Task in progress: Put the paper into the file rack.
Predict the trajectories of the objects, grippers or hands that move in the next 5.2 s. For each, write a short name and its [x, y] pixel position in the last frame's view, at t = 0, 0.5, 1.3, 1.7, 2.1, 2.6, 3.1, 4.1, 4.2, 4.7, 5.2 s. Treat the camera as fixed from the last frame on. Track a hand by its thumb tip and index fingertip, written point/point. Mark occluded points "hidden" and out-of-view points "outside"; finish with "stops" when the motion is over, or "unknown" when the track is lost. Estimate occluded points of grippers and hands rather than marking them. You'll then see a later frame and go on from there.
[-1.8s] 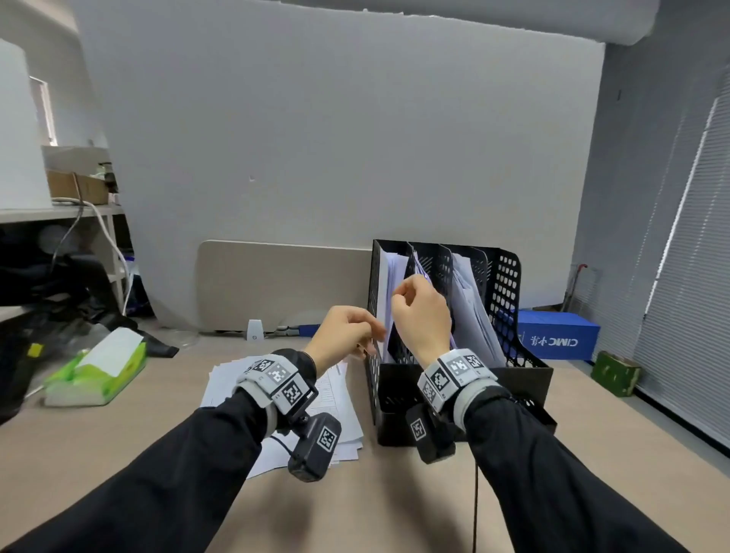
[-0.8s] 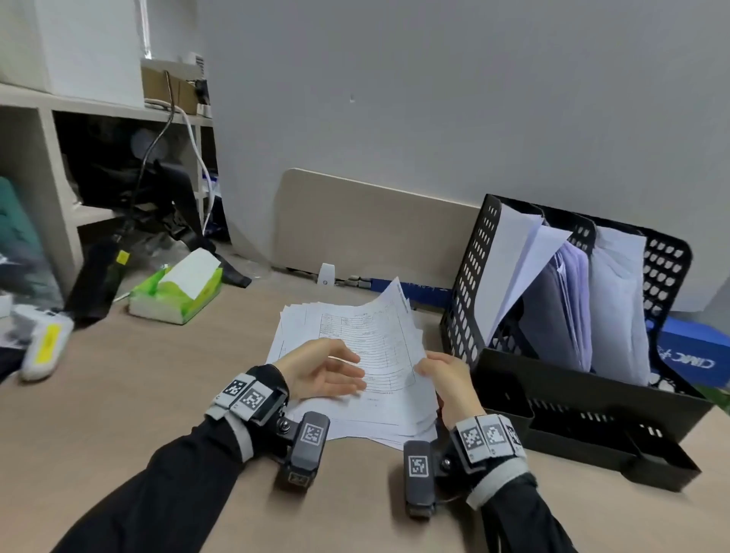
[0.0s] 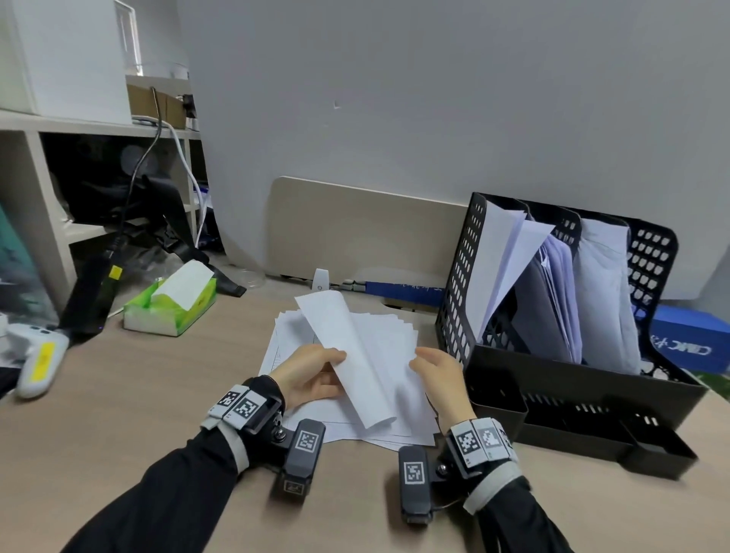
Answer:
printed form sheets: [348, 359] [349, 360] [384, 340] [403, 316] [448, 286] outside [693, 207] [619, 277] [609, 270] [610, 255] [594, 272]
left hand: [343, 359]/[349, 357] [344, 357]/[350, 355] [370, 321]/[395, 357] [368, 348]/[371, 347] [392, 296]/[393, 291] [618, 272]/[617, 275] [654, 331]/[633, 300] [629, 304]/[663, 294] [637, 306]/[678, 303] [590, 294]/[616, 289] [584, 304]/[608, 311]
right hand: [413, 367]/[406, 356] [405, 375]/[405, 366] [392, 326]/[371, 347] [437, 344]/[429, 342] [498, 309]/[486, 298] outside outside/[711, 229] [597, 338]/[587, 314] [572, 336]/[581, 309] [587, 292]/[592, 292] [577, 325]/[586, 328]

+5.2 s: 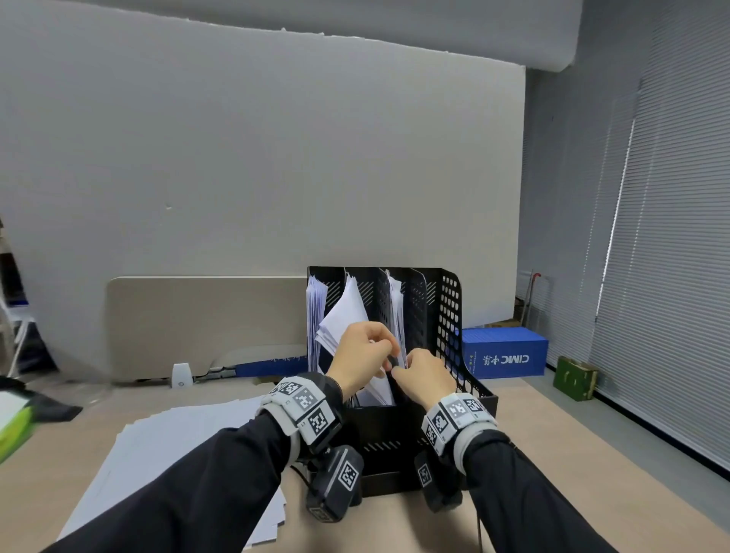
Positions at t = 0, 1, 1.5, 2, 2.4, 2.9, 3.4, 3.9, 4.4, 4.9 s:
blank white sheet: [171, 456] [171, 456] [171, 456] [171, 456] [156, 452] [165, 464] [166, 465] [171, 468] [171, 464] [171, 460]
printed text sheet: hidden hidden hidden hidden [141, 471] [141, 471] [172, 472] [133, 471] stops
left hand: [381, 354]/[397, 355] [242, 374]/[262, 379] [180, 431]/[187, 436] [204, 454]/[203, 464] [203, 465]/[200, 457] [175, 477]/[197, 455] [163, 486]/[189, 434] [184, 482]/[215, 443] [217, 443]/[219, 437] [227, 452]/[223, 428]
right hand: [396, 369]/[405, 370] [280, 327]/[289, 348] [233, 436]/[247, 436] [238, 457]/[239, 465] [244, 439]/[231, 450] [263, 447]/[269, 449] [272, 457]/[287, 451] [218, 458]/[213, 451] [233, 455]/[233, 458] [232, 453]/[232, 459]

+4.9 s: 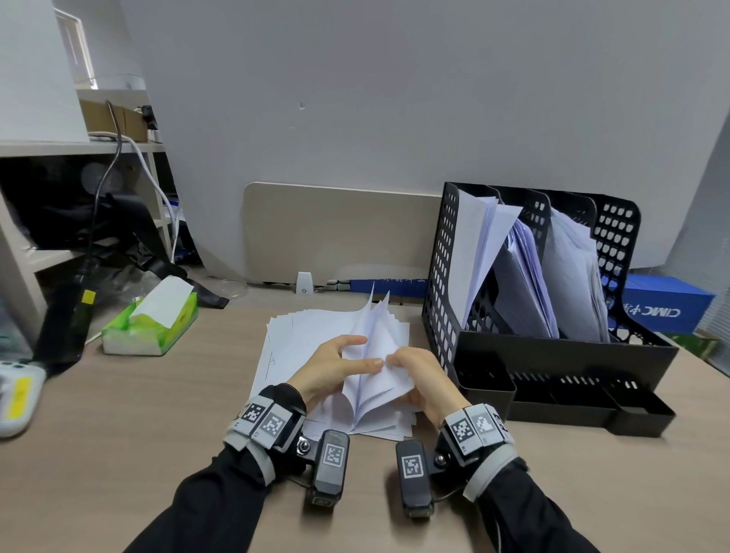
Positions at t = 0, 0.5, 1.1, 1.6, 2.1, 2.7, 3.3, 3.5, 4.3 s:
blank white sheet: [356, 353] [356, 353] [335, 340] [324, 321] [342, 336] [382, 319] [422, 250] [456, 194] [664, 78]
printed text sheet: [379, 359] [378, 355] [371, 350] [346, 307] [369, 297] [270, 290] [342, 253] [409, 220] [547, 222]
left hand: [381, 356]/[367, 334] [378, 326]/[374, 341] [326, 361]/[334, 354] [329, 323]/[332, 310] [314, 329]/[316, 322] [246, 335]/[251, 307] [317, 301]/[327, 263] [376, 273]/[378, 241] [452, 260]/[449, 277]
right hand: [386, 357]/[383, 363] [378, 358]/[378, 366] [397, 367]/[387, 366] [409, 339]/[418, 320] [404, 342]/[398, 339] [426, 343]/[430, 351] [456, 290]/[456, 305] [503, 240]/[489, 250] [671, 182]/[684, 145]

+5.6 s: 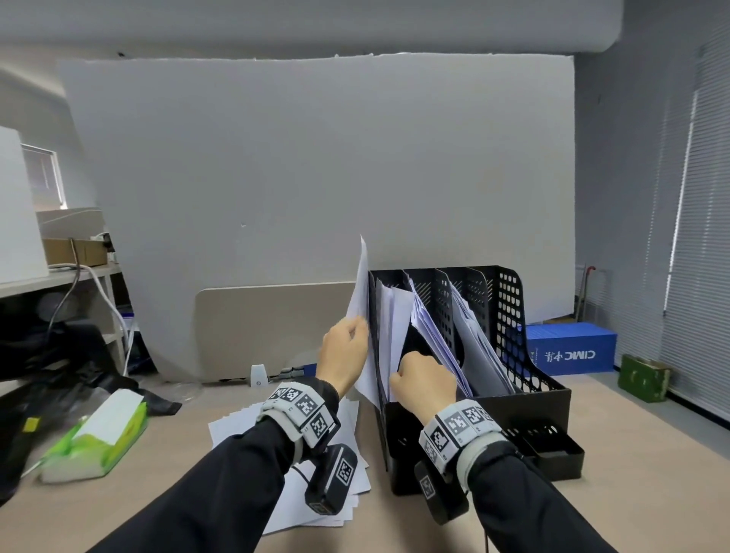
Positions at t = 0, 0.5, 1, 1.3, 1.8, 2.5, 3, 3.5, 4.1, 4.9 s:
printed text sheet: [360, 314] [345, 233] [425, 236] [481, 235] [477, 235] [439, 309] [424, 322] [431, 308] [435, 328] [424, 315]
left hand: [361, 323]/[374, 340] [289, 289]/[307, 257] [346, 277]/[346, 272] [426, 320]/[425, 324] [476, 381]/[455, 342] [432, 366]/[419, 318] [441, 370]/[429, 322] [423, 374]/[433, 336] [421, 352]/[415, 308] [398, 376]/[420, 376]
right hand: [403, 372]/[407, 380] [385, 307]/[395, 297] [460, 267]/[458, 267] [515, 265]/[510, 271] [508, 274]/[509, 252] [442, 337]/[446, 352] [440, 365]/[448, 375] [442, 342]/[440, 344] [461, 354]/[461, 357] [423, 331]/[420, 330]

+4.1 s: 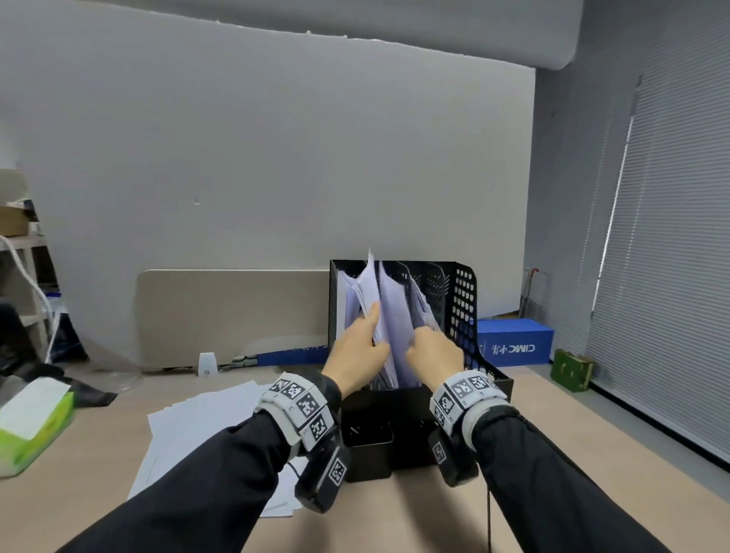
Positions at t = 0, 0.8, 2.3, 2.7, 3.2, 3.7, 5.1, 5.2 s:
printed text sheet: [394, 319] [383, 306] hidden hidden hidden hidden hidden hidden
left hand: [379, 342]/[376, 299] [355, 366]/[377, 366] [230, 440]/[237, 445] [241, 421]/[249, 439] [259, 423]/[261, 444] [245, 428]/[254, 436] [239, 407]/[248, 420] [239, 415]/[242, 422]
right hand: [417, 345]/[416, 348] [382, 321]/[379, 320] [300, 433]/[300, 431] [285, 428]/[287, 435] [271, 445]/[268, 449] [271, 411]/[262, 434] [265, 423]/[251, 425] [267, 423]/[251, 426]

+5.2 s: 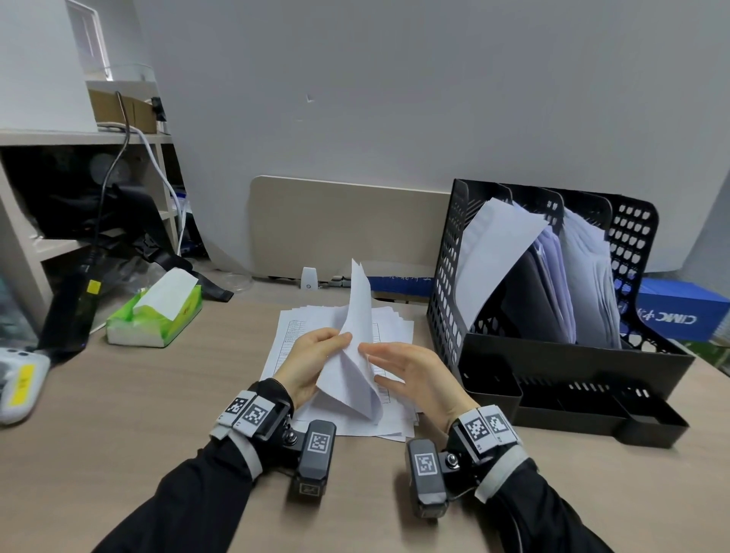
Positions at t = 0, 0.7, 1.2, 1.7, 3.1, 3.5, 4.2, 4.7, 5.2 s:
bunch of blank white sheets: [354, 348] [373, 281] [366, 282] [373, 290] [543, 164] outside [478, 216] [483, 252] [480, 250]
left hand: [352, 334]/[353, 341] [313, 317]/[312, 307] [316, 307]/[314, 303] [338, 322]/[329, 308] [448, 300]/[472, 293] [503, 299]/[489, 238] [486, 296]/[490, 237] [455, 290]/[487, 271] [354, 350]/[357, 350]
right hand: [384, 348]/[365, 347] [399, 339]/[414, 314] [406, 335]/[403, 328] [402, 338]/[408, 321] [542, 226]/[542, 203] [681, 205]/[668, 181] [508, 266]/[503, 283] [486, 276]/[500, 309] [393, 347]/[392, 352]

